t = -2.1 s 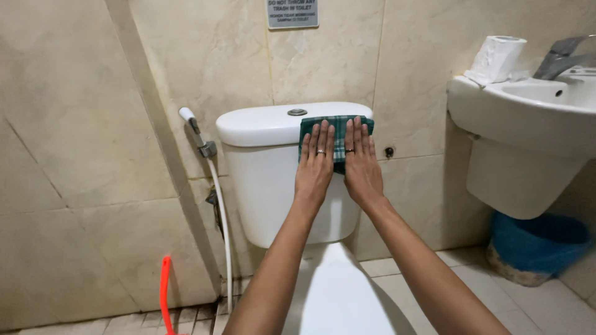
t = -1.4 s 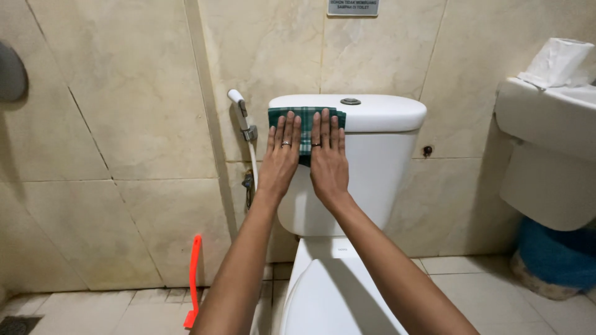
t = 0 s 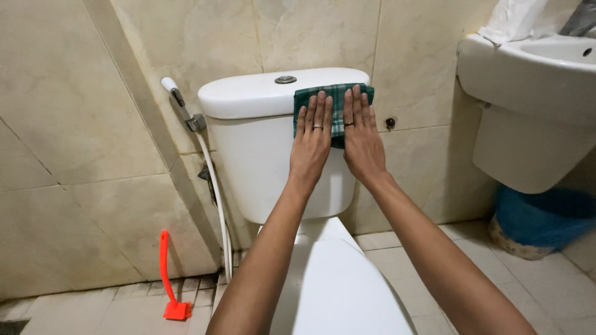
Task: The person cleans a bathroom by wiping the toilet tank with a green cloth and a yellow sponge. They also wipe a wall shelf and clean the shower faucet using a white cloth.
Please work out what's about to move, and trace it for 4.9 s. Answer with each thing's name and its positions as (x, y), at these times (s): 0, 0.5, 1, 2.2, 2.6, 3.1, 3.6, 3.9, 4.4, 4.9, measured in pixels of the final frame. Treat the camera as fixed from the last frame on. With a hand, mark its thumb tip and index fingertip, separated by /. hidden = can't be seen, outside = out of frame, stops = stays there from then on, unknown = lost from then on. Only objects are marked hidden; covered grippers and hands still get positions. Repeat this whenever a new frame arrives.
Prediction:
green plaid cloth: (333, 114) (312, 117) (289, 127) (295, 172) (291, 149) (290, 148) (295, 164) (294, 162) (296, 145) (298, 149)
left hand: (319, 131)/(326, 98) (294, 138)/(301, 102) (262, 145)/(275, 117) (271, 187)/(284, 162) (263, 166)/(276, 140) (264, 166)/(276, 139) (275, 184)/(282, 153) (277, 183)/(282, 151) (277, 170)/(284, 133) (281, 172)/(287, 138)

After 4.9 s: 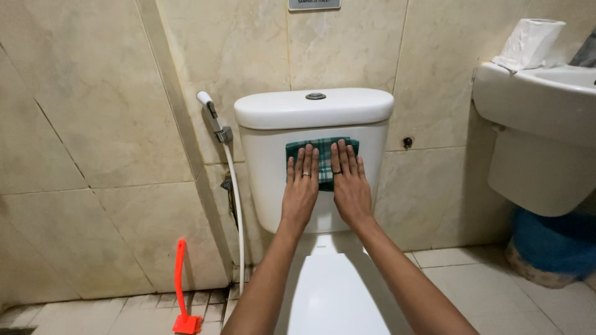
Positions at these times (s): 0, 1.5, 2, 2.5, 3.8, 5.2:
green plaid cloth: (323, 162) (341, 155) (339, 163) (340, 165) (335, 159) (318, 155)
left hand: (306, 183)/(314, 151) (321, 176)/(333, 142) (322, 183)/(332, 150) (323, 184)/(331, 150) (316, 179)/(324, 145) (298, 176)/(305, 141)
right hand: (345, 178)/(336, 146) (363, 175)/(355, 137) (363, 183)/(354, 145) (362, 184)/(353, 147) (354, 173)/(349, 140) (339, 168)/(330, 136)

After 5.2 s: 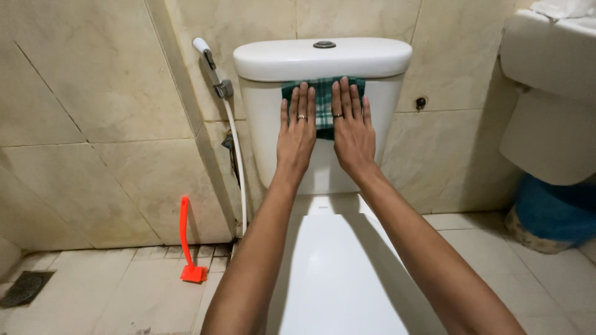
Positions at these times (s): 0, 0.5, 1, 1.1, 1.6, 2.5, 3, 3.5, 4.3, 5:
green plaid cloth: (323, 106) (324, 126) (324, 144) (324, 143) (326, 108) (317, 154) (309, 125) (303, 107) (302, 160) (292, 117)
left hand: (301, 129)/(309, 90) (302, 150)/(311, 113) (304, 164)/(312, 132) (303, 162)/(312, 129) (298, 128)/(313, 91) (290, 170)/(306, 140) (284, 146)/(294, 110) (281, 126)/(288, 90) (283, 174)/(291, 147) (274, 135)/(278, 99)
right hand: (345, 122)/(338, 85) (345, 142)/(337, 108) (344, 157)/(337, 128) (346, 155)/(338, 124) (348, 125)/(341, 86) (332, 165)/(330, 137) (329, 139)/(321, 107) (326, 125)/(315, 87) (315, 173)/(314, 144) (309, 133)/(303, 96)

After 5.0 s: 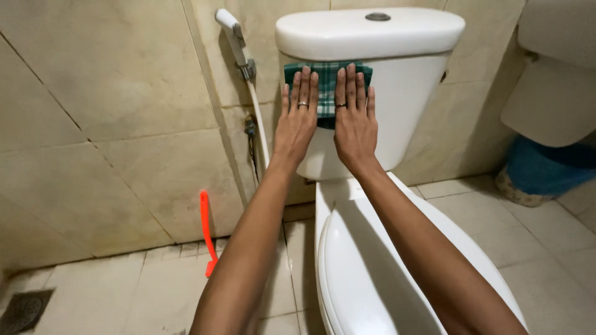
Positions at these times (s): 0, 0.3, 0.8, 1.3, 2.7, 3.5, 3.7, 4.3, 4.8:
green plaid cloth: (327, 94) (328, 90) (329, 133) (327, 135) (334, 147) (342, 150) (350, 150) (385, 149) (373, 153)
left hand: (301, 114)/(313, 74) (304, 113)/(315, 72) (306, 150)/(315, 119) (300, 155)/(315, 119) (316, 167)/(329, 142) (329, 173)/(342, 147) (337, 171)/(352, 147) (373, 167)/(396, 148) (357, 171)/(381, 151)
right hand: (345, 111)/(344, 71) (348, 109)/(345, 69) (342, 148)/(343, 116) (342, 148)/(342, 117) (354, 160)/(344, 133) (363, 161)/(350, 138) (375, 158)/(358, 139) (403, 158)/(397, 136) (390, 163)/(382, 139)

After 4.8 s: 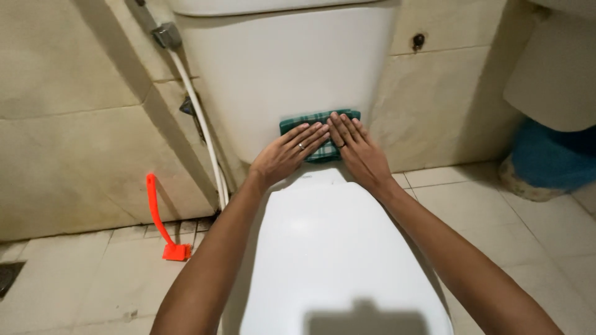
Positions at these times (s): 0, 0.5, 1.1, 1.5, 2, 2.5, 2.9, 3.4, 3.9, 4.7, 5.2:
green plaid cloth: (321, 136) (278, 140) (260, 146) (293, 142) (344, 138) (354, 127) (371, 69) (367, 51) (358, 74) (345, 129) (355, 56)
left hand: (305, 156)/(328, 133) (264, 161)/(284, 138) (250, 168)/(265, 142) (286, 176)/(300, 142) (331, 161)/(354, 136) (347, 148)/(368, 121) (358, 99)/(388, 61) (365, 83)/(385, 33) (354, 101)/(374, 59) (344, 153)/(360, 118) (339, 85)/(374, 36)
right hand: (345, 147)/(331, 119) (306, 150)/(284, 124) (290, 153)/(263, 132) (320, 156)/(301, 130) (367, 147)/(357, 121) (378, 145)/(374, 104) (403, 95)/(393, 40) (397, 78)/(392, 19) (386, 96)/(384, 46) (369, 147)/(365, 106) (386, 83)/(380, 26)

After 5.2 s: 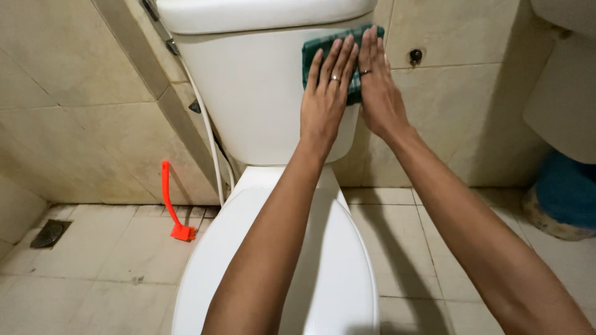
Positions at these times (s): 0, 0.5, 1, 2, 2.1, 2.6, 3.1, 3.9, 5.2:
green plaid cloth: (343, 64) (342, 102) (341, 122) (355, 54) (361, 50) (343, 35) (285, 29) (208, 35) (309, 22)
left hand: (330, 91)/(356, 46) (332, 124)/(354, 88) (335, 141)/(354, 110) (337, 80)/(367, 36) (346, 75)/(377, 32) (323, 64)/(354, 12) (269, 58)/(277, 10) (202, 66)/(196, 19) (292, 44)/outside
right hand: (379, 91)/(364, 37) (372, 125)/(361, 78) (370, 146)/(362, 99) (390, 78)/(376, 27) (387, 72)/(383, 25) (381, 65)/(366, 3) (306, 49)/(293, 2) (236, 51)/(204, 5) (336, 39)/outside

